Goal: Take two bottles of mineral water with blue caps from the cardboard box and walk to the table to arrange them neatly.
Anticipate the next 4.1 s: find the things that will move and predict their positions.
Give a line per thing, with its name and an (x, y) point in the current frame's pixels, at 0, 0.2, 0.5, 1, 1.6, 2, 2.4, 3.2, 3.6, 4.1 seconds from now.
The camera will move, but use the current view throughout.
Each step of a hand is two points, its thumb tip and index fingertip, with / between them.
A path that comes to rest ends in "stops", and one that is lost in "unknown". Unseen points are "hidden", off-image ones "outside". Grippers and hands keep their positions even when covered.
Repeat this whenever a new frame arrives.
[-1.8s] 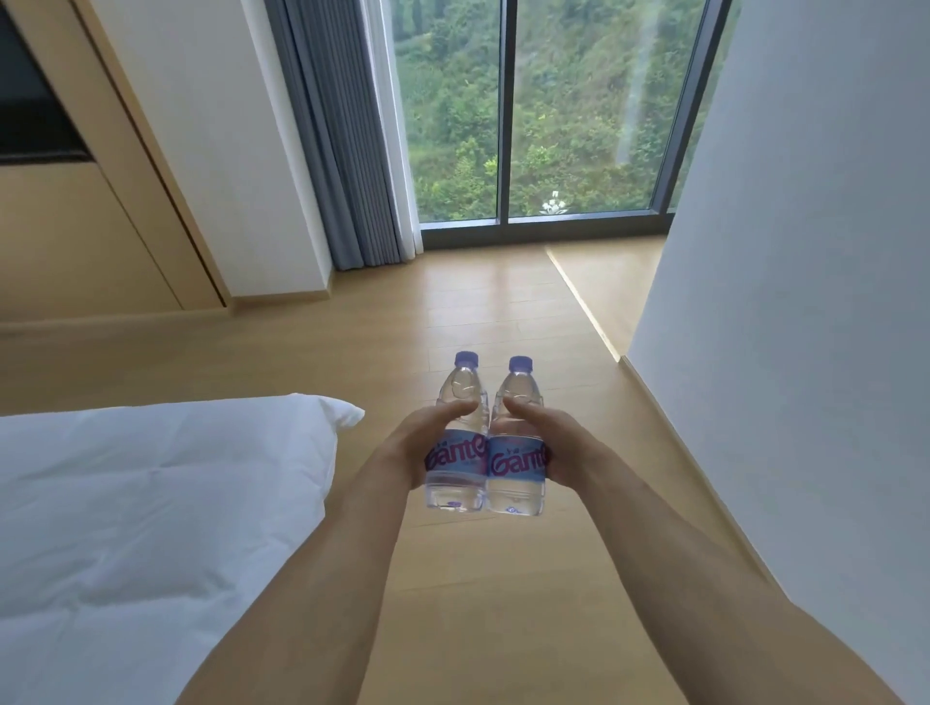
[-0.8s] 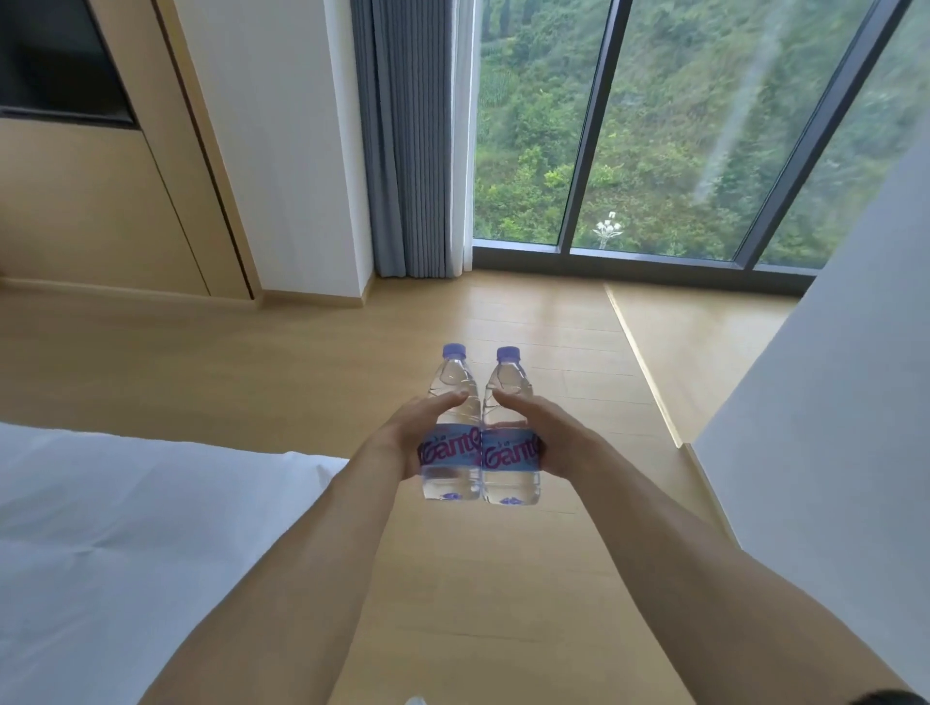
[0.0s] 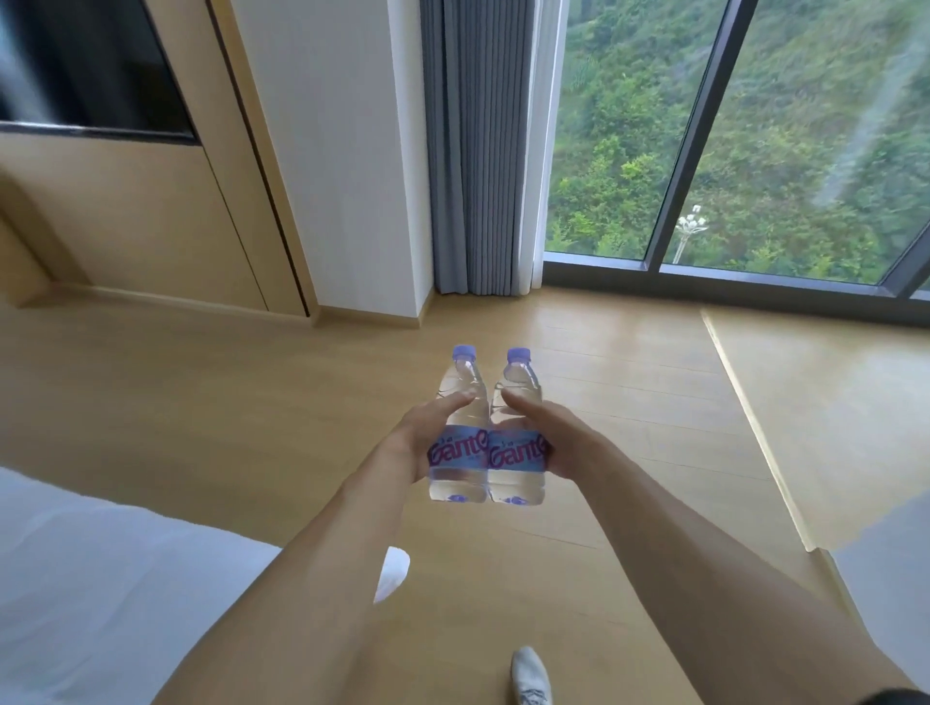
blue-capped Ganten water bottle: (459, 433) (465, 375) (455, 334) (362, 297) (243, 255) (190, 242) (151, 223) outside outside outside
blue-capped Ganten water bottle: (517, 435) (515, 375) (498, 329) (399, 285) (278, 249) (221, 233) (178, 218) (23, 209) outside outside
left hand: (480, 397)/(476, 412) (484, 339)/(479, 360) (469, 299)/(454, 319) (369, 263)/(358, 281) (246, 227)/(239, 242) (191, 216)/(181, 233) (148, 198)/(140, 216) outside outside outside
right hand: (494, 398)/(491, 417) (492, 341)/(490, 362) (480, 299)/(479, 321) (377, 258)/(383, 284) (251, 227)/(262, 248) (199, 217)/(204, 235) (154, 204)/(159, 220) outside outside outside

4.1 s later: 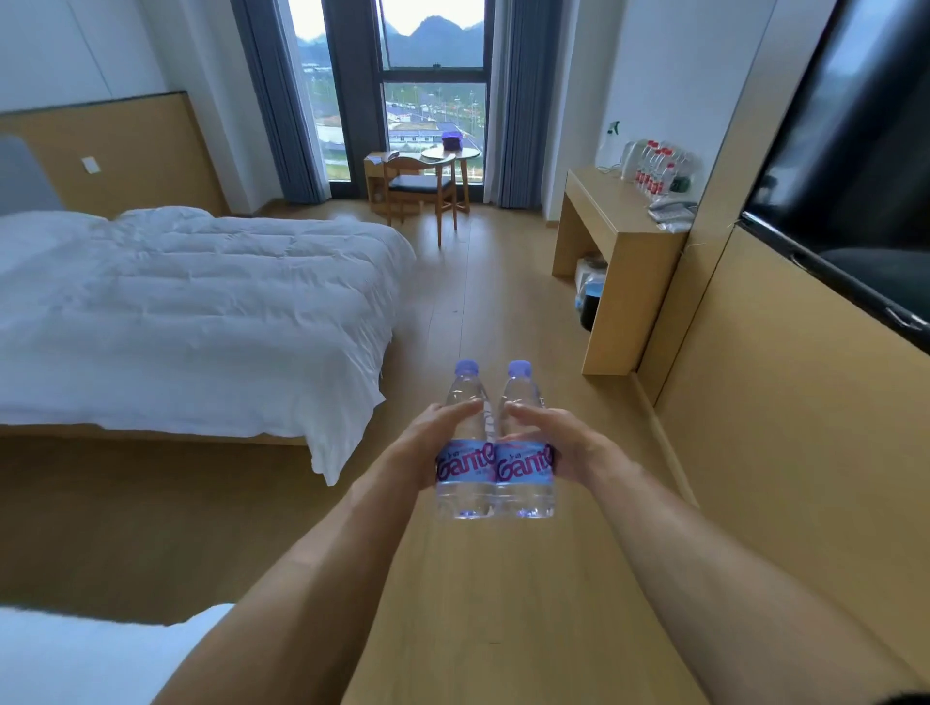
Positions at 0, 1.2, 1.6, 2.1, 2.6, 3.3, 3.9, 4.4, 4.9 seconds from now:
blue-capped Ganten water bottle: (465, 448) (461, 266) (464, 235) (478, 209) (489, 187) (512, 172) (533, 161) (554, 153) (586, 153)
blue-capped Ganten water bottle: (523, 448) (491, 267) (490, 238) (500, 212) (508, 192) (528, 179) (547, 162) (566, 157) (593, 158)
left hand: (489, 404)/(474, 412) (474, 245)/(476, 259) (476, 216)/(476, 229) (489, 191)/(489, 206) (498, 173)/(499, 183) (522, 161)/(521, 169) (542, 150)/(540, 158) (563, 143)/(563, 150) (593, 146)/(595, 152)
right hand: (500, 414)/(498, 423) (481, 249)/(482, 260) (481, 221)/(480, 233) (492, 196)/(492, 208) (502, 178)/(504, 188) (525, 167)/(525, 175) (544, 153)/(544, 158) (566, 147)/(567, 153) (597, 152)/(595, 155)

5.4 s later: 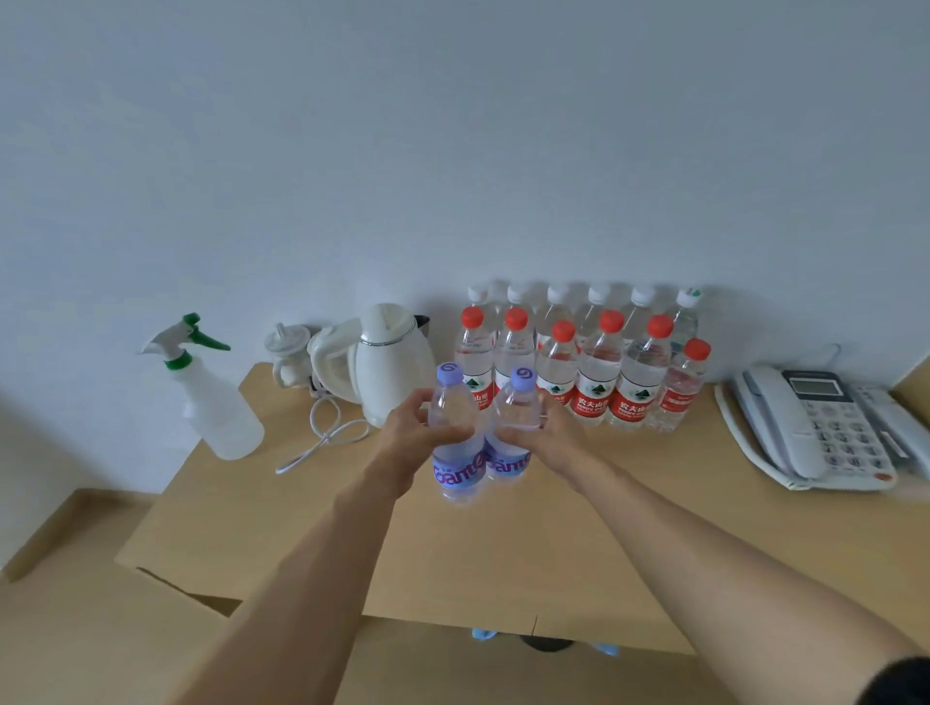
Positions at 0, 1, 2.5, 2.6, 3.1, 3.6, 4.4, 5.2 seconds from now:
blue-capped Ganten water bottle: (456, 436) (457, 415) (463, 399) (463, 398) (464, 399) (460, 397) (460, 397) hidden
blue-capped Ganten water bottle: (513, 427) (499, 409) (505, 395) (505, 395) (503, 395) (507, 393) (507, 393) hidden
left hand: (473, 436)/(452, 404) (471, 427)/(460, 388) (465, 413)/(462, 377) (473, 413)/(464, 379) (476, 408)/(461, 381) (440, 352)/(447, 335) (808, 398)/(796, 369) unknown
right hand: (494, 433)/(506, 401) (491, 417)/(528, 393) (510, 411)/(528, 379) (508, 409)/(526, 379) (508, 408)/(523, 378) (523, 395)/(534, 368) (863, 461)/(878, 467) unknown

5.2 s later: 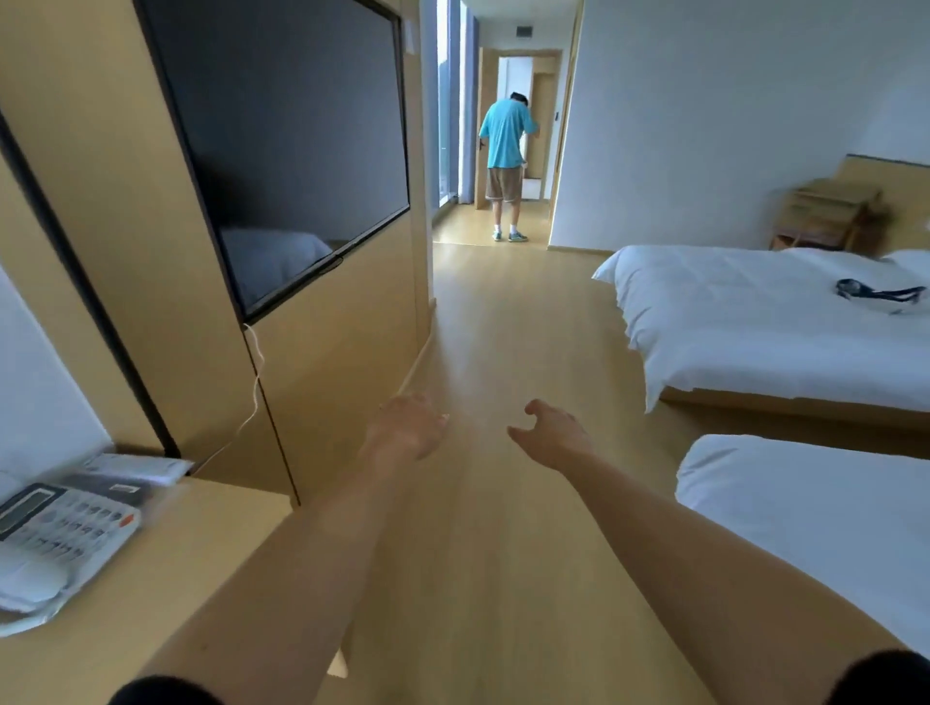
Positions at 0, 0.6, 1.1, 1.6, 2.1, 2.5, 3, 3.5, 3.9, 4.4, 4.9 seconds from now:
left hand: (446, 413)/(428, 396) (533, 360)/(522, 352) (529, 308)/(522, 304) (544, 278)/(537, 275) (574, 259)/(567, 257) (572, 248)/(566, 247) (562, 218)/(559, 216) (566, 211)/(563, 210) (572, 204)/(568, 204) (569, 195)/(567, 196) (564, 188)/(564, 189)
right hand: (508, 426)/(527, 408) (581, 383)/(593, 366) (560, 319)/(574, 312) (571, 292)/(582, 288) (590, 270)/(599, 268) (588, 257)/(597, 257) (583, 223)/(593, 222) (583, 217)/(590, 218) (587, 210)/(593, 210) (585, 201)/(591, 201) (578, 195)/(585, 196)

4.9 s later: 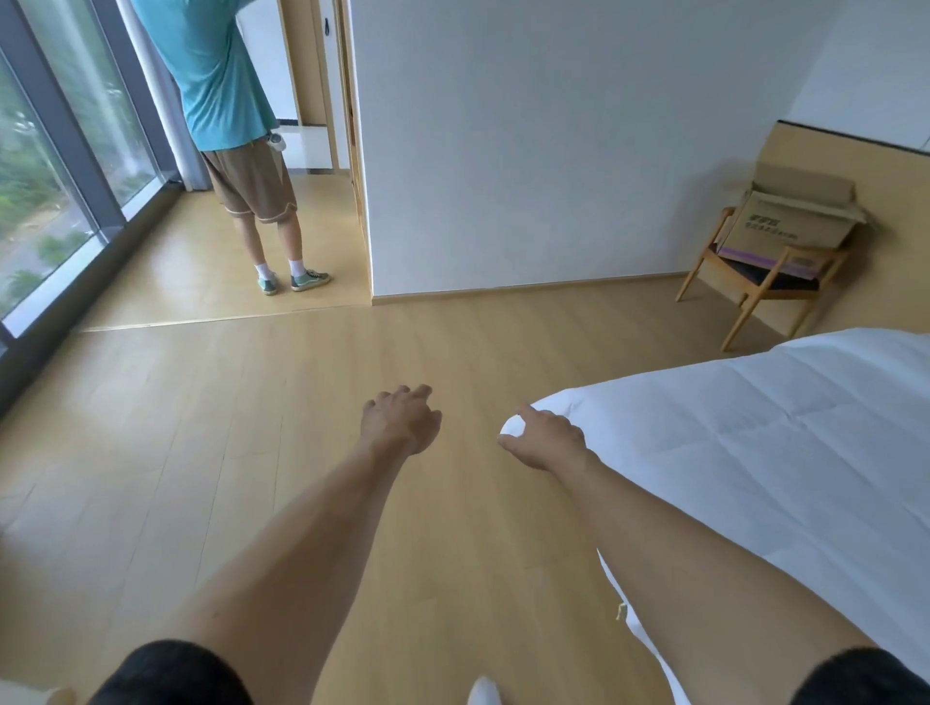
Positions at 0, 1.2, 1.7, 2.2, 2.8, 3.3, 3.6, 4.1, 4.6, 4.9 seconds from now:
left hand: (433, 408)/(427, 389) (483, 238)/(481, 235) (516, 213)/(520, 213) (563, 205)/(566, 205) (642, 193)/(645, 193) (706, 191)/(710, 192) (734, 190)/(733, 193) (756, 190)/(756, 191) (787, 179)/(786, 180) (794, 179)/(793, 180)
right hand: (501, 435)/(520, 412) (516, 257)/(530, 255) (542, 227)/(558, 230) (584, 226)/(600, 229) (659, 210)/(675, 214) (720, 208)/(737, 212) (745, 202)/(762, 206) (768, 198)/(781, 201) (808, 186)/(816, 189) (815, 184)/(825, 184)

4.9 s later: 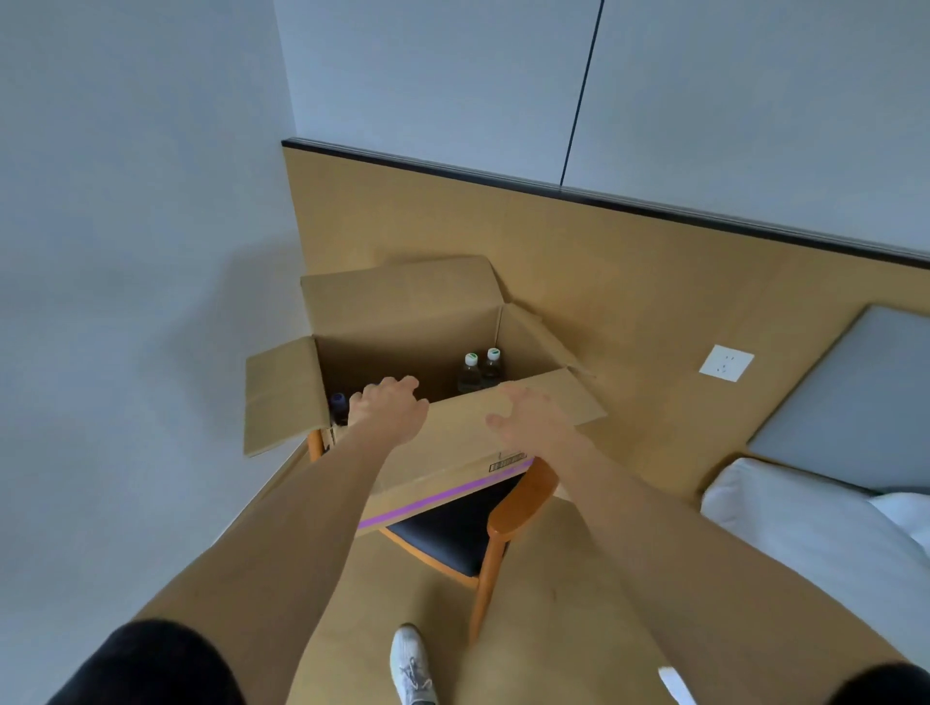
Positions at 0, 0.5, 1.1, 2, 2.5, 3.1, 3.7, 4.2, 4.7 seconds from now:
blue-capped Ganten water bottle: (339, 408) hidden hidden hidden (398, 427) (408, 446) (408, 428) (426, 356) (419, 352)
blue-capped Ganten water bottle: (378, 400) (378, 400) (378, 400) (416, 399) (435, 403) (437, 416) (444, 398) (464, 335) (460, 331)
left hand: (420, 399)/(413, 381) (382, 352)/(375, 342) (365, 374)/(355, 367) (348, 401)/(341, 400) (395, 402)/(392, 400) (413, 439)/(400, 417) (410, 408)/(409, 404) (429, 319)/(433, 338) (432, 317)/(431, 328)
right hand: (488, 414)/(501, 384) (428, 361)/(438, 346) (384, 396)/(382, 377) (422, 394)/(415, 388) (438, 406)/(432, 393) (440, 425)/(434, 404) (444, 400)/(441, 387) (459, 316)/(449, 326) (446, 308)/(437, 326)

